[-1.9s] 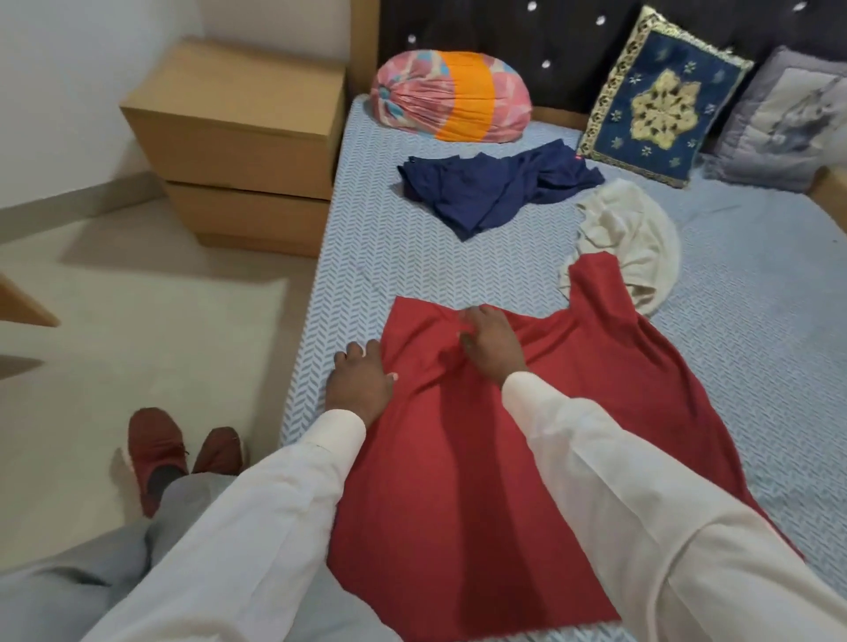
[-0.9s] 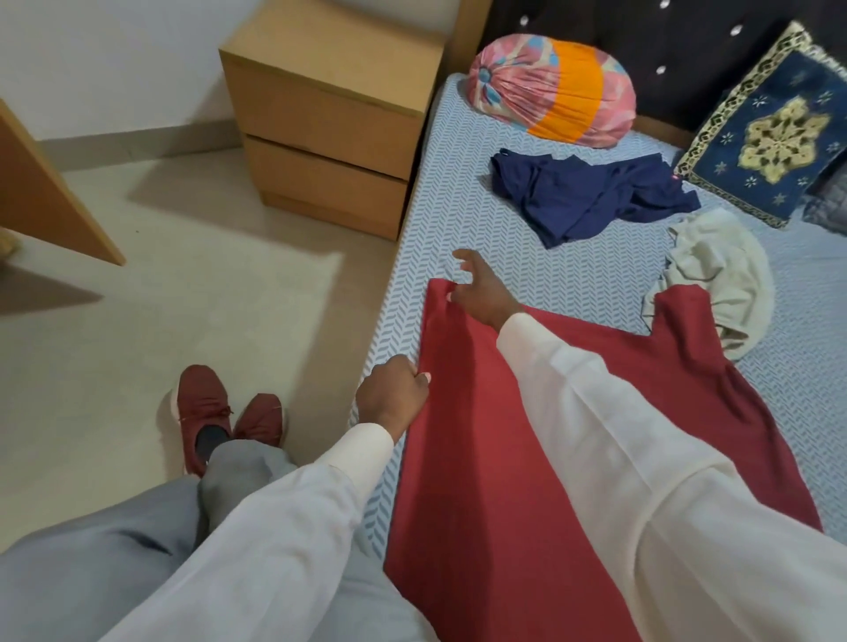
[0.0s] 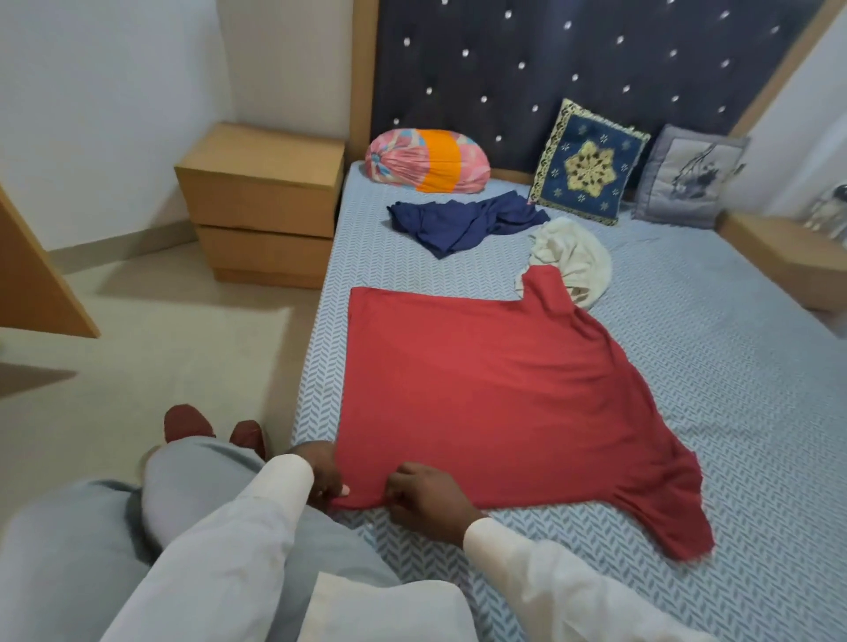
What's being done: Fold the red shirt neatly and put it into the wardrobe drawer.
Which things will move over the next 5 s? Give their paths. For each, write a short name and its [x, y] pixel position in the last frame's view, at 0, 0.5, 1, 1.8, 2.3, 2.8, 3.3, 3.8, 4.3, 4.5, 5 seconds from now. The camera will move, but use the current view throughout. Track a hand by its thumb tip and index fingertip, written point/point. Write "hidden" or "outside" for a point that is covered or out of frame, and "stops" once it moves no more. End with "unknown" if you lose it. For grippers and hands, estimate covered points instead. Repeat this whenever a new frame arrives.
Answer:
red shirt: [496, 397] [495, 397] [485, 395] [482, 394] [484, 392] [494, 387] [485, 395] [480, 390] [484, 389] [490, 388] [491, 395]
left hand: [344, 491]/[331, 478] [360, 440]/[354, 412] [482, 430]/[490, 390] [503, 399]/[509, 343] [504, 399]/[508, 344] [503, 399]/[507, 343] [504, 400]/[507, 344] [503, 401]/[507, 344] [504, 399]/[498, 348] [498, 397]/[494, 360] [515, 470]/[516, 441]
right hand: [394, 508]/[391, 498] [491, 476]/[502, 478] [678, 491]/[695, 497] [605, 363]/[610, 372] [592, 364]/[593, 357] [621, 325]/[623, 325] [667, 389]/[669, 389] [683, 440]/[682, 437] [712, 466]/[711, 476] [703, 454]/[698, 484] [696, 531]/[720, 560]

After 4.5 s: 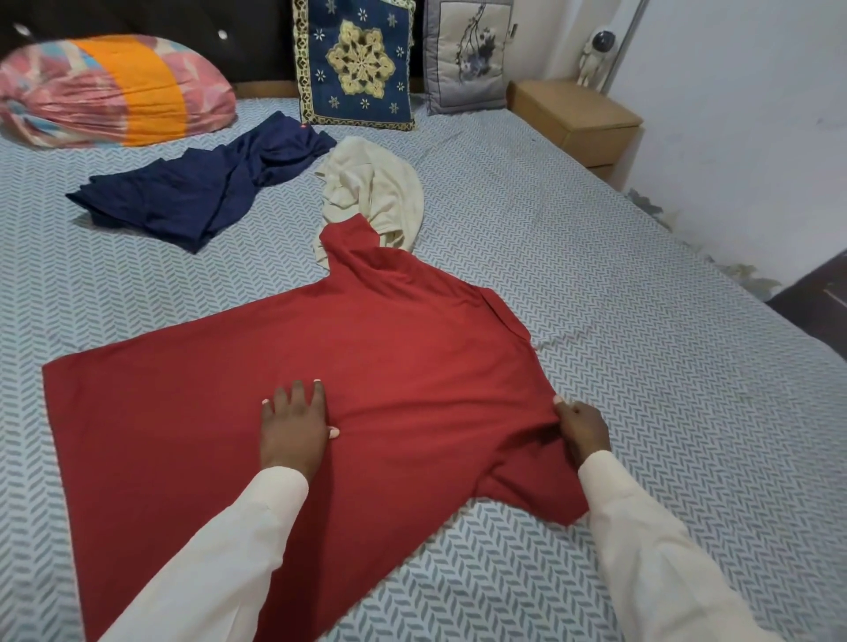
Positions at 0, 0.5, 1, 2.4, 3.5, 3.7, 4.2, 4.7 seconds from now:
red shirt: [324, 410] [328, 419] [336, 453] [333, 468] [317, 401] [328, 397] [326, 396] [320, 393]
left hand: [332, 432]/[312, 385] [373, 539]/[367, 491] outside outside [280, 493]/[270, 455] [352, 524]/[332, 459] [355, 524]/[336, 444] [353, 523]/[333, 447]
right hand: [554, 392]/[557, 424] [566, 474]/[590, 489] [482, 526]/[470, 504] [482, 490]/[492, 494] [444, 443]/[459, 403] [459, 442]/[465, 409] [502, 315]/[510, 306] [525, 366]/[529, 355]

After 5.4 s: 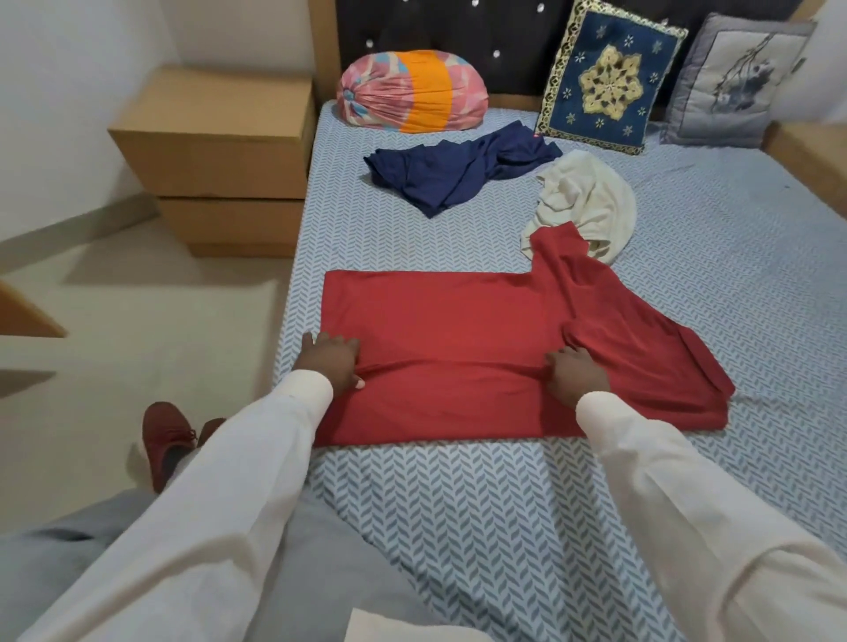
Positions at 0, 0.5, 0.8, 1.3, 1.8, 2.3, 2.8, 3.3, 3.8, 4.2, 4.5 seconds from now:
red shirt: [503, 355] [501, 356] [498, 359] [499, 362] [500, 362] [501, 363] [500, 362] [500, 359] [500, 356] [499, 359] [485, 366]
left hand: [362, 381]/[352, 350] [338, 396]/[324, 396] [335, 411]/[328, 413] [323, 421]/[314, 426] [317, 408]/[312, 403] [317, 419]/[308, 399] [360, 418]/[371, 401] [359, 379]/[356, 368] [386, 406]/[376, 369] [387, 365]/[377, 352] [371, 312]/[371, 294]
right hand: [551, 381]/[550, 364] [527, 396]/[526, 381] [520, 413]/[516, 411] [543, 423]/[535, 423] [557, 444]/[556, 434] [508, 447]/[492, 444] [481, 418]/[464, 417] [509, 379]/[501, 381] [526, 391]/[526, 387] [552, 366]/[552, 356] [528, 312]/[530, 297]

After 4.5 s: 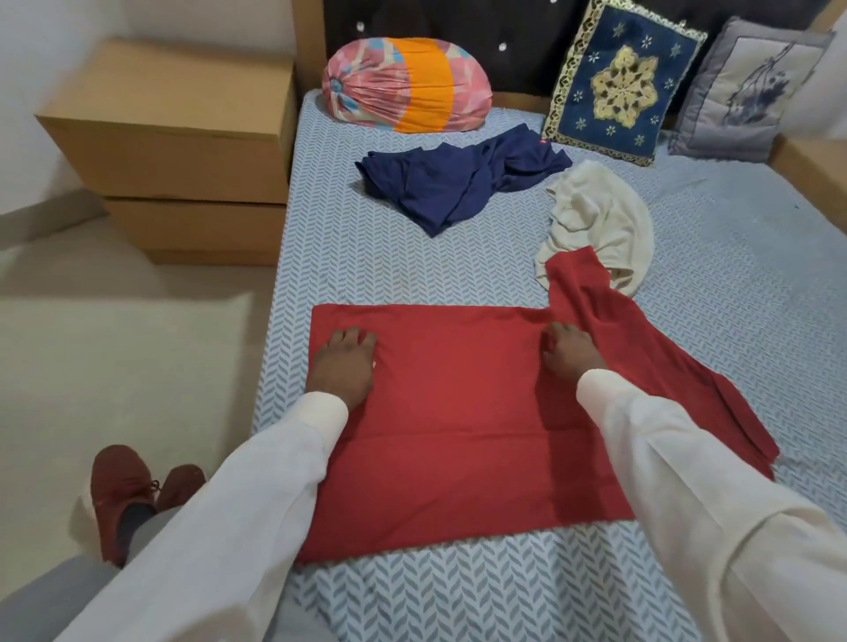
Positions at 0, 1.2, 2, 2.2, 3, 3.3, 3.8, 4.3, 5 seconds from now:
red shirt: [503, 424] [545, 456] [523, 436] [515, 440] [513, 443] [506, 445] [510, 445] [505, 446] [501, 444]
left hand: [370, 362]/[369, 337] [323, 434]/[333, 427] [494, 422]/[483, 373] [510, 444]/[493, 391] [514, 453]/[499, 380] [509, 462]/[499, 378] [509, 461]/[498, 378] [509, 461]/[500, 378] [508, 462]/[510, 375]
right hand: [549, 356]/[550, 336] [597, 436]/[597, 429] [569, 380]/[581, 342] [580, 374]/[603, 339] [765, 457]/[809, 468] [684, 374]/[695, 374] [672, 366]/[683, 372] [708, 394]/[735, 387] [696, 361]/[704, 346]

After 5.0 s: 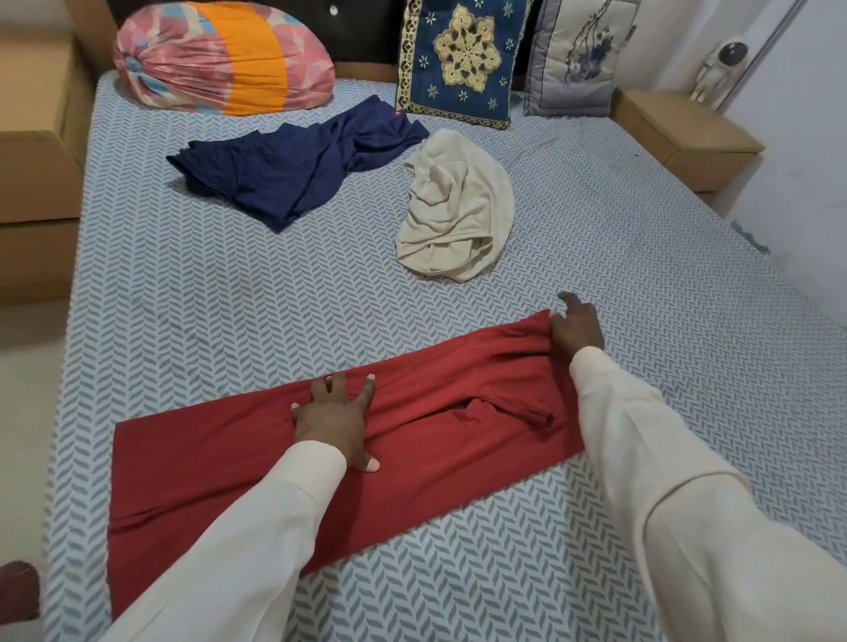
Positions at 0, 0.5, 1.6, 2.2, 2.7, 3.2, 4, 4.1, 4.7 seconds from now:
red shirt: [377, 443] [374, 445] [381, 449] [403, 456] [397, 463] [436, 449] [434, 444] [433, 443] [371, 485]
left hand: [377, 464]/[371, 371] [377, 463]/[371, 370] [307, 479]/[271, 433] [162, 555]/[96, 545] [133, 591]/[111, 591] [228, 584]/[227, 536] [247, 578]/[189, 543] [245, 564]/[183, 558] [89, 612]/[77, 615]
right hand: [552, 317]/[559, 301] [562, 320]/[564, 309] [459, 385]/[465, 358] [250, 445]/[262, 429] [87, 520]/[135, 425] [223, 453]/[239, 427] [216, 438]/[221, 419] [197, 438]/[227, 410] [65, 474]/[69, 443]

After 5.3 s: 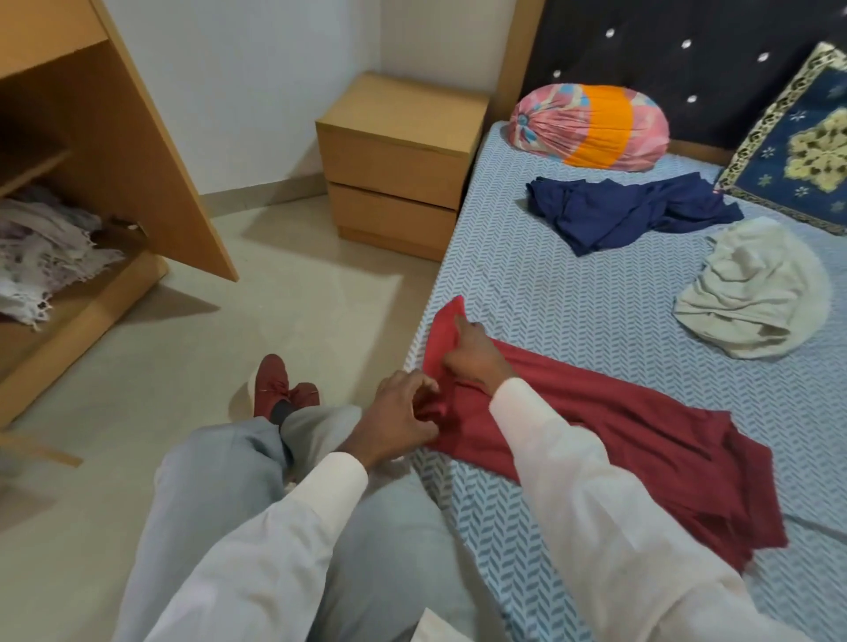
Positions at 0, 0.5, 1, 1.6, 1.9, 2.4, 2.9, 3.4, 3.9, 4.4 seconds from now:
red shirt: [602, 437] [613, 446] [630, 451] [634, 454] [641, 456] [641, 455] [636, 454] [618, 450] stops
left hand: [432, 427]/[437, 396] [546, 474]/[524, 410] [555, 505]/[549, 439] [547, 487]/[552, 441] [541, 490]/[548, 456] [542, 488]/[540, 474] [548, 458]/[535, 444] [549, 474]/[532, 476] [549, 465]/[527, 475] [551, 460]/[538, 462]
right hand: [453, 357]/[460, 316] [615, 434]/[604, 386] [737, 472]/[719, 425] [726, 497]/[746, 460] [740, 533]/[779, 534] [704, 497]/[708, 480] [679, 429]/[697, 420] [557, 364]/[549, 353] [563, 378]/[565, 382] [555, 372]/[560, 365]

